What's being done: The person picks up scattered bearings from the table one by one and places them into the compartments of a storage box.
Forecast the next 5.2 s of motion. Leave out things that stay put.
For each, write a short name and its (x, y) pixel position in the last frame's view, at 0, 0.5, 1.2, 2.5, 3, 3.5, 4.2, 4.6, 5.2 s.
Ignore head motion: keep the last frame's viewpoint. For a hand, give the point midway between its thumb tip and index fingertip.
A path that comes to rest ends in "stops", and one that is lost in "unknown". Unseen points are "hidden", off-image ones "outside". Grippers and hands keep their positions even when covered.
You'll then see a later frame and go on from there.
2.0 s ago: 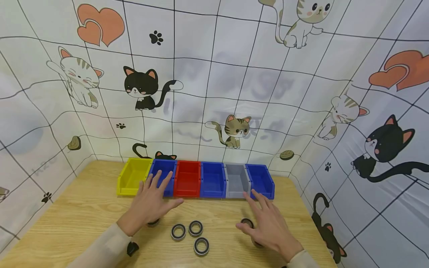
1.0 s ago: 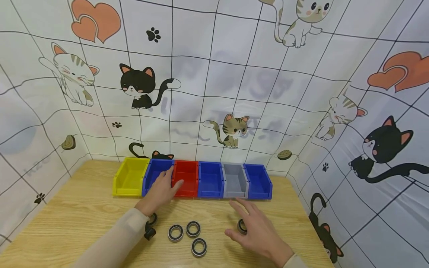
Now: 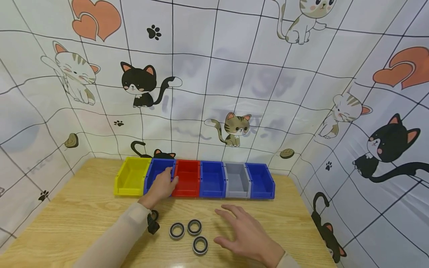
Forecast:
row of joined colored storage bins: (197, 179) (198, 185) (198, 191) stops
black and silver ring bearing: (200, 245) (200, 245) (200, 245) (201, 246) (210, 237) (231, 216) (262, 194) (264, 190) (262, 195)
left hand: (177, 173) (177, 177) (176, 182) stops
right hand: (217, 224) (210, 232) (196, 255) (198, 253) (206, 242) (228, 219) (258, 196) (262, 193) (262, 199)

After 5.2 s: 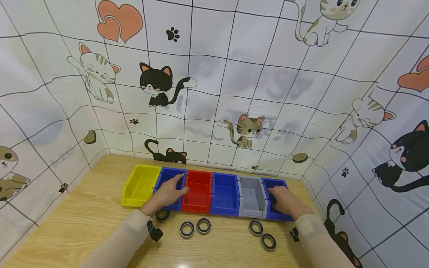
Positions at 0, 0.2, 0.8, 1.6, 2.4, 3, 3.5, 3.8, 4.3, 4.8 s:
black and silver ring bearing: (268, 242) (268, 242) (268, 242) (268, 241) (268, 240) (268, 241) (267, 240) (268, 238) (267, 221) (257, 201)
right hand: (273, 202) (274, 203) (279, 210) (264, 242) (264, 243) (264, 245) (263, 246) (264, 243) (264, 226) (255, 204)

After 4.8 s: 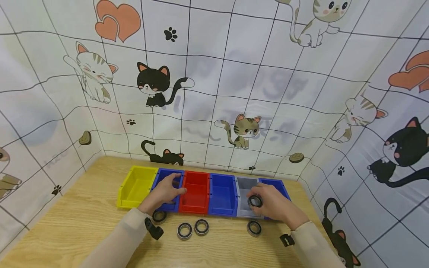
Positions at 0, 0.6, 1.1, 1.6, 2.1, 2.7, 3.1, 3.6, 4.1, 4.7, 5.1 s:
black and silver ring bearing: (255, 201) (248, 195) (244, 196) stops
black and silver ring bearing: (254, 228) (254, 228) (254, 228) (254, 228) (254, 228) (254, 228) (253, 227) (249, 231) (248, 231) (244, 229) (242, 225)
right hand: (253, 203) (247, 198) (244, 198) (244, 198) (250, 201) (253, 226) (251, 230) (246, 236) (244, 236) (241, 233) (239, 229)

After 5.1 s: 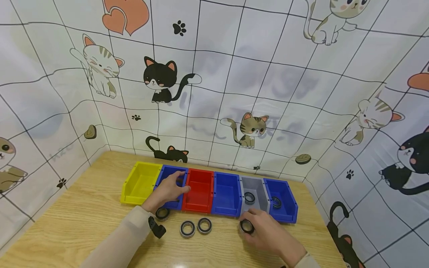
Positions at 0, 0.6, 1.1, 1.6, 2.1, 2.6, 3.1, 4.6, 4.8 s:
black and silver ring bearing: (247, 226) (242, 216) (234, 202) (227, 193) (223, 193) stops
right hand: (243, 230) (240, 219) (233, 205) (225, 197) (223, 195) (223, 196) (224, 196) (242, 186) (242, 186)

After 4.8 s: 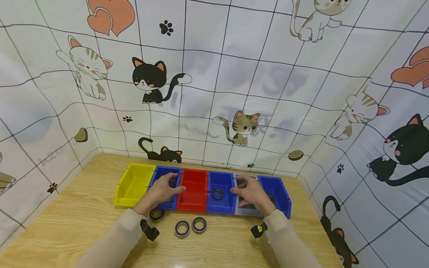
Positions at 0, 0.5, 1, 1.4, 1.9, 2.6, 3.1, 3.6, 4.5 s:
black and silver ring bearing: (182, 229) (182, 229) (182, 229) (182, 229) (183, 229) (182, 228) (185, 218) (194, 199) (198, 193)
left hand: (184, 182) (187, 193) (193, 225) (191, 234) (190, 233) (190, 234) (193, 222) (199, 203) (201, 193)

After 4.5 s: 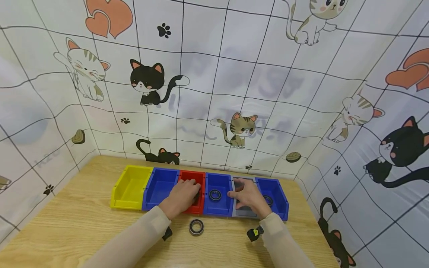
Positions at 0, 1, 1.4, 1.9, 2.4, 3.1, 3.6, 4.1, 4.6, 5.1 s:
black and silver ring bearing: (196, 227) (196, 227) (196, 227) (198, 227) (198, 227) (197, 227) (196, 225) (189, 210) (172, 189) (165, 185)
left hand: (198, 194) (200, 207) (203, 225) (205, 232) (204, 232) (204, 233) (204, 230) (195, 215) (180, 191) (171, 186)

